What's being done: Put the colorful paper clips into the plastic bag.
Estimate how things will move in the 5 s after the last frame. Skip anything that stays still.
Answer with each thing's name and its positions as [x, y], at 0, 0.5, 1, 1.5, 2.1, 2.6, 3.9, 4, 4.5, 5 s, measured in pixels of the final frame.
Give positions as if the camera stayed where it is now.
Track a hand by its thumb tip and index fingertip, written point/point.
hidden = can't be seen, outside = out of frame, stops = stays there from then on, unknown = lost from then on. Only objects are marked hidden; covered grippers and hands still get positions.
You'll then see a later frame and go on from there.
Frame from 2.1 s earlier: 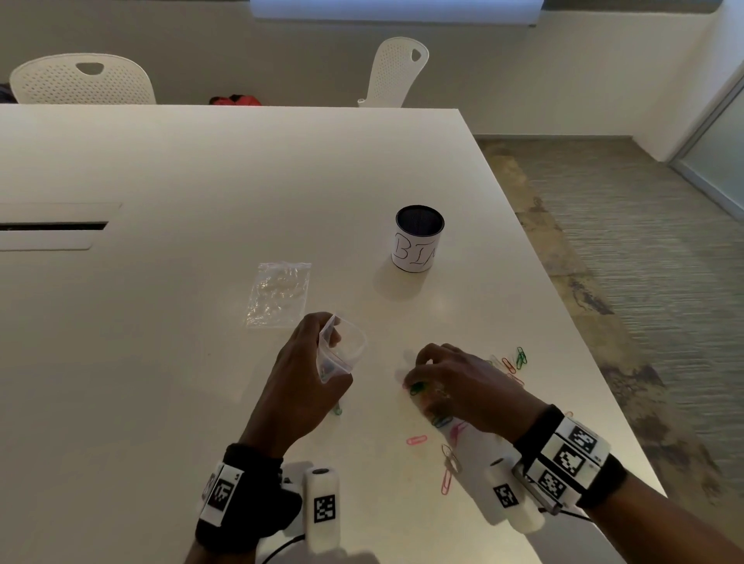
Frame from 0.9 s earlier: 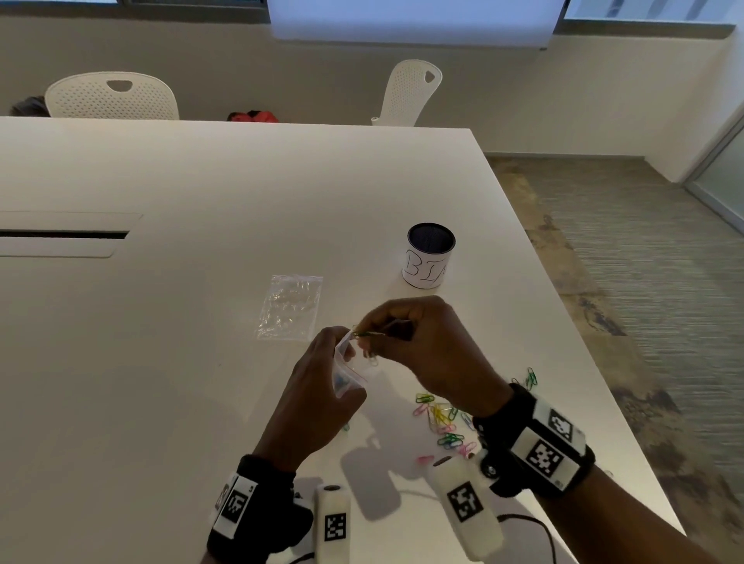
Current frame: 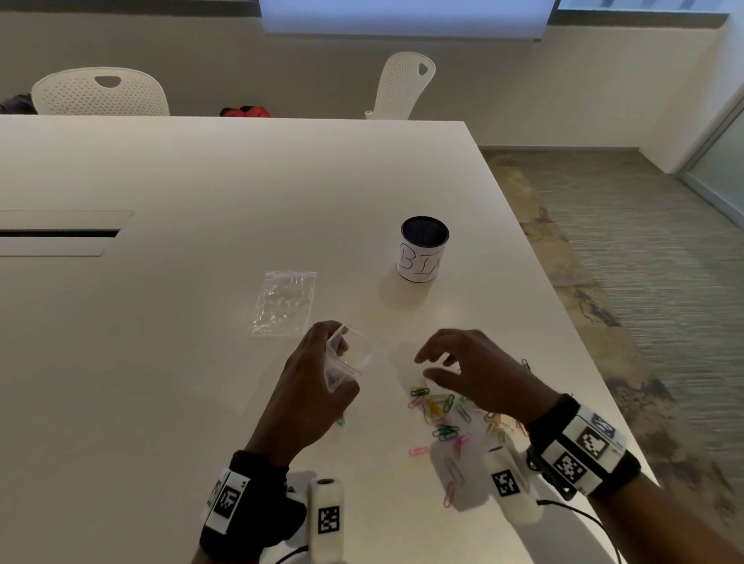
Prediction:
clear zip plastic bag: [348, 359] [349, 360] [348, 361] [354, 358] [356, 360] [353, 361] [355, 362] [355, 362] [363, 360] [364, 359]
colorful paper clips: [448, 415] [450, 416] [452, 422] [481, 398] stops
left hand: [350, 384]/[349, 339] [350, 385]/[349, 338] [350, 386]/[349, 337] [365, 377]/[355, 336] [369, 376]/[357, 339] [369, 377]/[355, 341] [367, 378]/[354, 342] [366, 378]/[355, 343] [376, 374]/[366, 340] [378, 375]/[365, 338]
right hand: [424, 382]/[414, 359] [436, 436]/[422, 414] [445, 434]/[421, 415] [436, 404]/[425, 406] [427, 347]/[425, 337] [371, 337]/[368, 326] [445, 320]/[440, 313] [485, 328]/[481, 322] [521, 406]/[524, 353] [506, 407]/[499, 394]

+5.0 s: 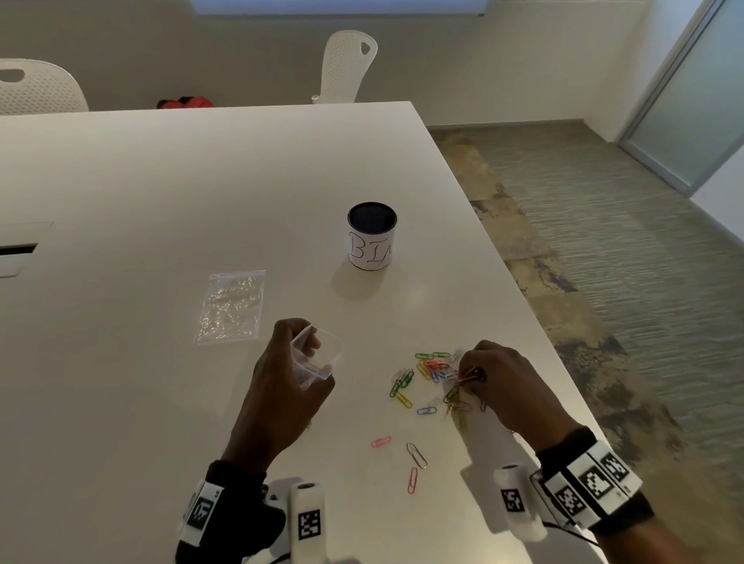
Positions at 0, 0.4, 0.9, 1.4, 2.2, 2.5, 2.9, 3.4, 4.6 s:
clear zip plastic bag: [314, 357] [318, 361] [323, 369] stops
colorful paper clips: [439, 380] [439, 380] [329, 345] [427, 407] [427, 407] [427, 407] [424, 397] [415, 390] [391, 416]
left hand: [330, 372]/[313, 335] [335, 374]/[317, 338] [345, 379]/[327, 341] [344, 383]/[327, 349] [343, 384]/[328, 347] [340, 385]/[324, 348] stops
right hand: [463, 385]/[457, 374] [454, 365]/[449, 357] [330, 354]/[322, 342] [365, 341]/[357, 336] [522, 438]/[518, 409] [472, 410]/[469, 389] [443, 417]/[450, 387] [426, 396]/[423, 374] [354, 352]/[343, 349]

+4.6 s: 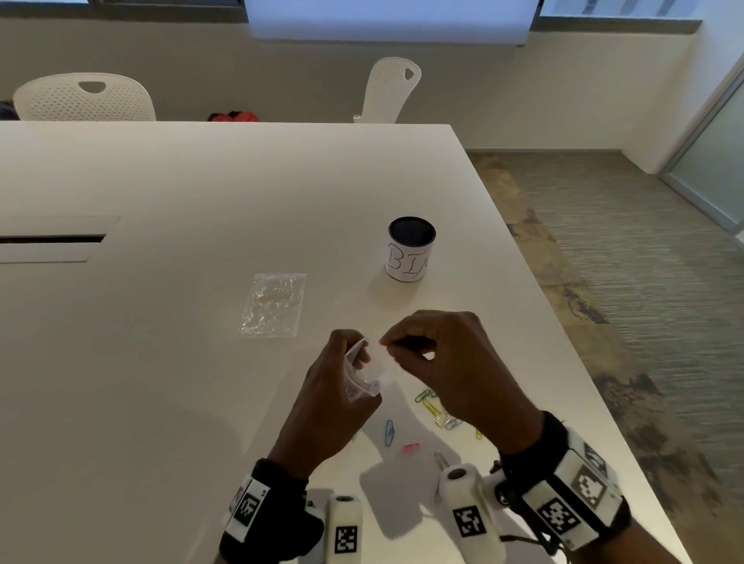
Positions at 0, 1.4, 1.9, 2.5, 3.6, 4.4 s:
right hand: [396, 354]/[386, 349] [450, 499]/[430, 482] [428, 367]/[426, 366] [427, 386]/[421, 381] [443, 412]/[434, 395] [412, 349]/[411, 338]

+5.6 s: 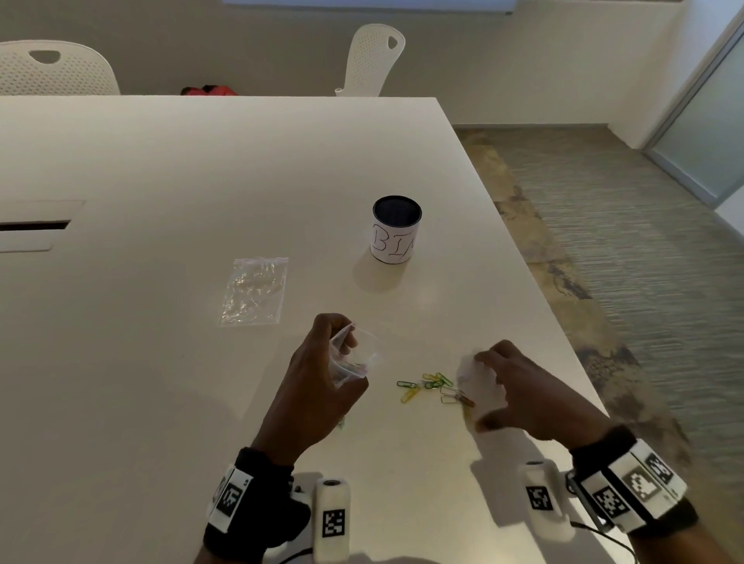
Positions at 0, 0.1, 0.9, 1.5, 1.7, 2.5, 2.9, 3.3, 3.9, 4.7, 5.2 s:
colorful paper clips: [435, 388] [435, 388] [419, 390] [419, 394] [419, 394] [419, 394] [410, 397] [404, 399] [415, 403] stops
right hand: [476, 428]/[473, 361] [473, 428]/[468, 374] [433, 389]/[427, 392] [425, 341]/[423, 330] [378, 342]/[376, 328] [424, 352]/[426, 329] [407, 402]/[393, 395] [418, 390]/[406, 391] [382, 329]/[388, 318] [426, 409]/[413, 387] [431, 391]/[425, 390]

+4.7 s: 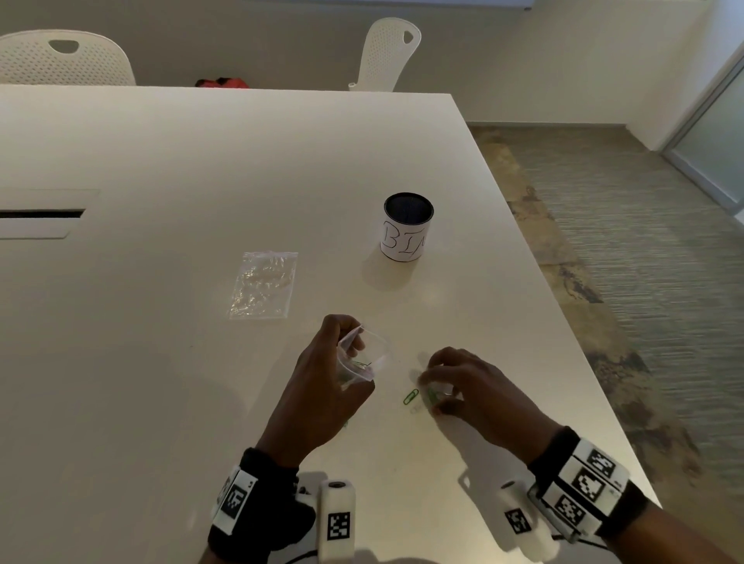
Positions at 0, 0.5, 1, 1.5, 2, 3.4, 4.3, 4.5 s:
clear zip plastic bag: [362, 355] [360, 354] [365, 355] [356, 355] [358, 356] [356, 357] [350, 360] [345, 359]
colorful paper clips: [428, 397] [428, 397] [428, 397] [428, 397] [428, 397] [404, 402] [347, 363] [337, 375]
left hand: [368, 375]/[361, 339] [368, 375]/[361, 337] [371, 376]/[362, 335] [365, 376]/[357, 338] [364, 377]/[358, 341] [362, 378]/[354, 338] [368, 377]/[353, 331] [369, 376]/[347, 330]
right hand: [432, 410]/[419, 386] [438, 391]/[431, 389] [409, 340]/[417, 336] [441, 409]/[443, 383] [451, 405]/[446, 399] [414, 397]/[406, 403] [355, 343]/[354, 340] [347, 368]/[353, 354]

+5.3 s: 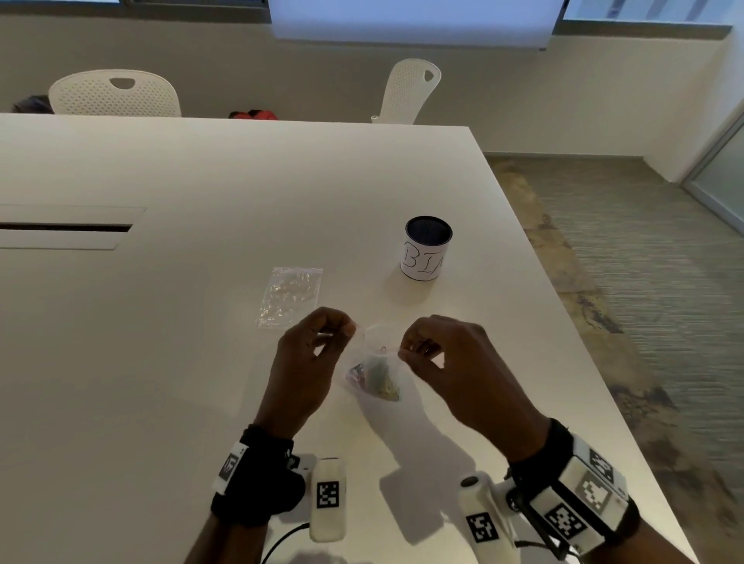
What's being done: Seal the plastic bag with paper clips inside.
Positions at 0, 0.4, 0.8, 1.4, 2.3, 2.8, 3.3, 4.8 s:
clear zip plastic bag: [375, 367] [414, 372] [419, 403] [423, 399] [424, 400] [403, 353] [370, 347] [371, 301]
colorful paper clips: [374, 381] [414, 389] [417, 425] [420, 421] [423, 414] [402, 360] [370, 366] hidden
left hand: [349, 328]/[352, 332] [373, 353]/[376, 354] [388, 372]/[389, 372] [413, 368]/[411, 367] [423, 366]/[419, 375] [388, 342]/[392, 331] [349, 316]/[352, 312] [347, 294]/[347, 291]
right hand: [408, 352]/[408, 353] [457, 350]/[461, 334] [459, 370]/[463, 360] [453, 368]/[451, 357] [434, 365]/[438, 371] [432, 337]/[440, 338] [399, 314]/[398, 316] [350, 333]/[352, 301]

